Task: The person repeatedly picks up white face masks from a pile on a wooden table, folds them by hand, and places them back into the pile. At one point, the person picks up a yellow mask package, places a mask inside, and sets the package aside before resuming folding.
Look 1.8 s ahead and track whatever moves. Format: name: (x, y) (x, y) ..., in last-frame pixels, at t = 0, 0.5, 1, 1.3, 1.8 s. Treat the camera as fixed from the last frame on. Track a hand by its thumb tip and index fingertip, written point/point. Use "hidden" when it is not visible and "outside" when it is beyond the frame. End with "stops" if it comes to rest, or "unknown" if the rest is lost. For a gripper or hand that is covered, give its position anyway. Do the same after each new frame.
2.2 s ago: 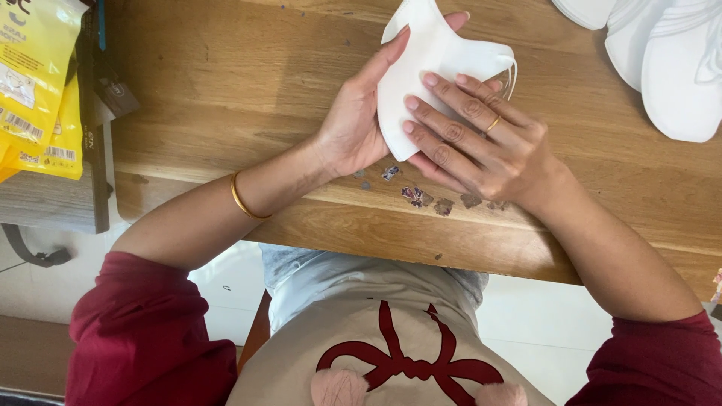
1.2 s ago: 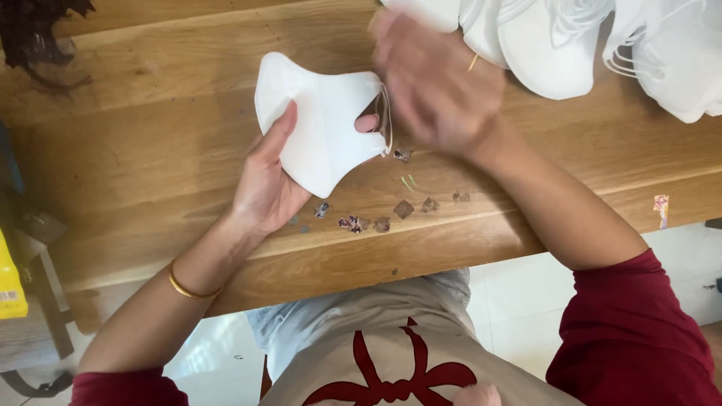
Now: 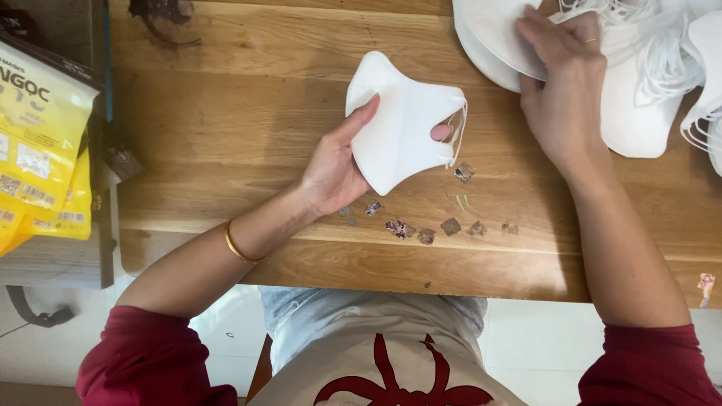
stack of white face masks: (400, 122) (400, 127) (395, 123) (372, 152) (383, 124)
white face mask: (499, 28) (558, 26) (459, 86) (397, 118) (387, 121)
left hand: (378, 96)/(428, 97) (364, 88)/(422, 89) (344, 86)/(420, 92) (342, 87)/(407, 79) (345, 83)/(418, 87)
right hand: (539, 73)/(521, 18) (559, 36)/outside (468, 131)/(500, 99) (423, 133)/(418, 136) (409, 144)/(400, 144)

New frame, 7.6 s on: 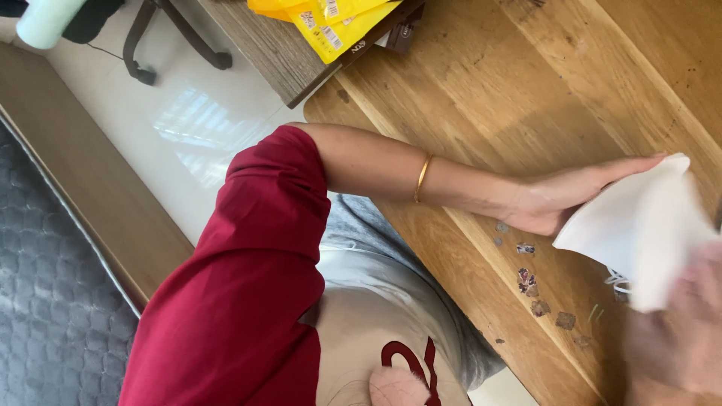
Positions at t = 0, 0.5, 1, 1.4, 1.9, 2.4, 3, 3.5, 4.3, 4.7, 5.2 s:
stack of white face masks: (609, 223) (619, 214) (620, 214) (623, 210) (625, 217) (619, 225) (619, 226) (628, 228) (676, 216) (682, 229) (679, 235)
white face mask: (668, 231) (619, 214) hidden hidden hidden hidden hidden hidden hidden hidden hidden
left hand: (660, 158)/(673, 203) (661, 154)/(700, 202) (661, 154)/(697, 203) (661, 145)/(705, 203) (670, 166)/(711, 203) (676, 168)/(681, 220) (675, 167)/(678, 218) (663, 193)/(665, 230) (707, 187)/outside outside (716, 188)/outside
right hand: (651, 269)/(670, 262) (602, 244)/(604, 246) (553, 258)/(610, 239) (570, 253)/(589, 235) (554, 250)/(609, 225) (551, 249)/(627, 212) (551, 248)/(631, 211) (579, 266)/(637, 226) outside outside outside

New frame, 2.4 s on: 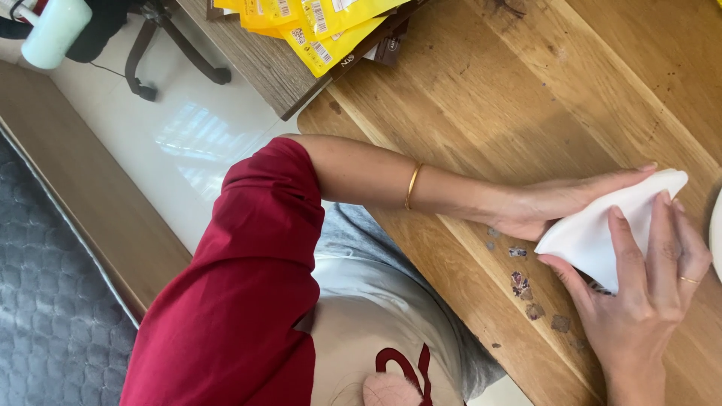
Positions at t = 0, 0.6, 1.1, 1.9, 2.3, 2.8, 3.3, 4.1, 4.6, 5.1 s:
stack of white face masks: (607, 226) (606, 226) (616, 228) (661, 215) (667, 228) (664, 234) (689, 235) (653, 225) (664, 222) (650, 223)
white face mask: hidden hidden outside outside outside outside outside (668, 230) hidden hidden
left hand: (658, 168)/(667, 219) (657, 167)/(664, 217) (648, 193)/(653, 229) (688, 186)/(711, 205) (703, 202)/(719, 216) (695, 186)/outside (704, 172)/outside (667, 173)/(691, 215) (669, 170)/(688, 208) (670, 176)/(673, 204)
right hand: (541, 250)/(613, 212) (542, 250)/(617, 211) (569, 267)/(623, 226) outside outside outside outside (690, 256)/(666, 272) (587, 276)/(677, 238) (573, 259)/(681, 216)

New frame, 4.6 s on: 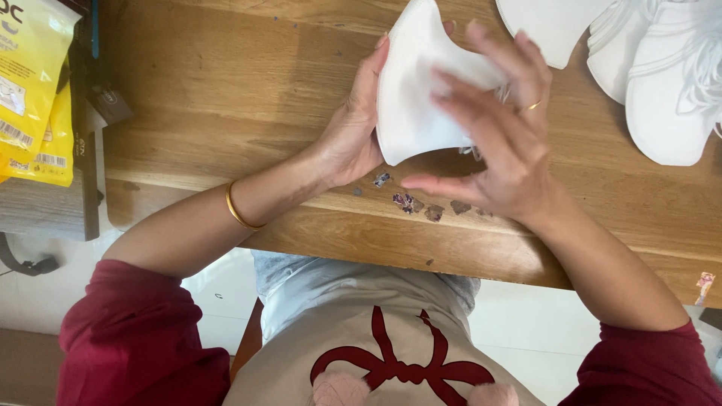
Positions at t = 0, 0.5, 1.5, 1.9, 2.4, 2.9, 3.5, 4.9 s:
white face mask: (547, 23) (547, 23) (547, 23) (547, 23) outside (549, 1) (587, 2) (427, 77)
left hand: (383, 41)/(444, 50) (389, 45)/(440, 51) (419, 77)/(444, 68) (426, 74)/(456, 49) (431, 72)/(465, 57) (425, 70)/(464, 55) (414, 62)/(461, 55) (383, 41)/(443, 39)
right hand: (397, 187)/(434, 97) (393, 171)/(429, 71) (406, 178)/(429, 81) (524, 39)/outside (528, 29)/outside (549, 46)/outside (601, 24)/outside (401, 151)/(432, 112)

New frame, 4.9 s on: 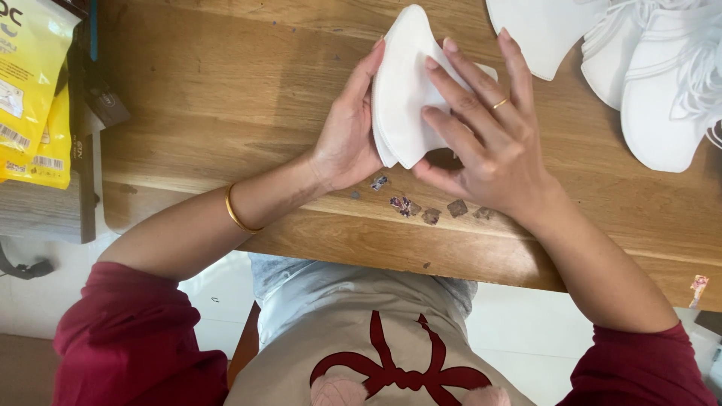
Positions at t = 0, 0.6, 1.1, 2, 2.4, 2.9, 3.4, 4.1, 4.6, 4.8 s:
stack of white face masks: (408, 92) (416, 94) (416, 91) (432, 96) (433, 96) (432, 95) (430, 88) (416, 90) stops
white face mask: (539, 29) (539, 29) (539, 29) (531, 23) (528, 21) (617, 22) (578, 76) (427, 82) hidden hidden
left hand: (380, 48)/(439, 46) (380, 50)/(445, 63) (416, 77)/(440, 70) (423, 71)/(456, 53) (422, 69)/(457, 54) (413, 60)/(463, 61) (383, 38)/(463, 58) (377, 44)/(447, 55) stops
right hand: (398, 156)/(429, 118) (384, 170)/(436, 114) (387, 162)/(436, 111) (507, 42)/outside (537, 52)/outside (599, 0)/(588, 21) (600, 53)/(591, 21) (439, 111)/(431, 107) (411, 153)/(419, 113) (397, 164)/(420, 116)

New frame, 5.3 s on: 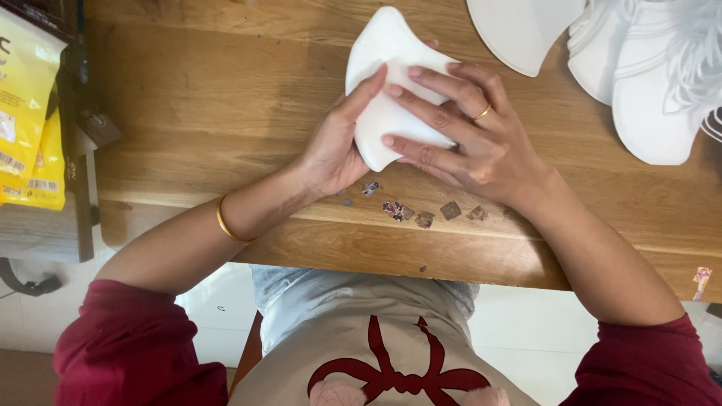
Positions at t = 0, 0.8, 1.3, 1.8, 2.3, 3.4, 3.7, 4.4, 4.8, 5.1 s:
stack of white face masks: (397, 88) (411, 95) (413, 95) (414, 98) (408, 93) (402, 91) (402, 92) (400, 87) (406, 102) (409, 102)
white face mask: (519, 28) (519, 28) (507, 18) (528, 23) (505, 39) (399, 90) hidden hidden hidden hidden
left hand: (380, 73)/(414, 62) (387, 72)/(423, 69) (389, 74)/(425, 71) (388, 73)/(426, 69) (369, 50)/(444, 59) (354, 53)/(428, 55) (402, 87)/(426, 73) (391, 81)/(405, 65) (413, 106)/(430, 93) (412, 101)/(428, 86)
right hand: (389, 146)/(380, 136) (492, 49)/outside (536, 61)/(529, 2) (568, 62)/outside (541, 63)/(536, 40) (416, 115)/(408, 118) (416, 121)/(406, 120) (485, 137)/(451, 78) (385, 172)/(419, 63) (391, 174)/(413, 72)

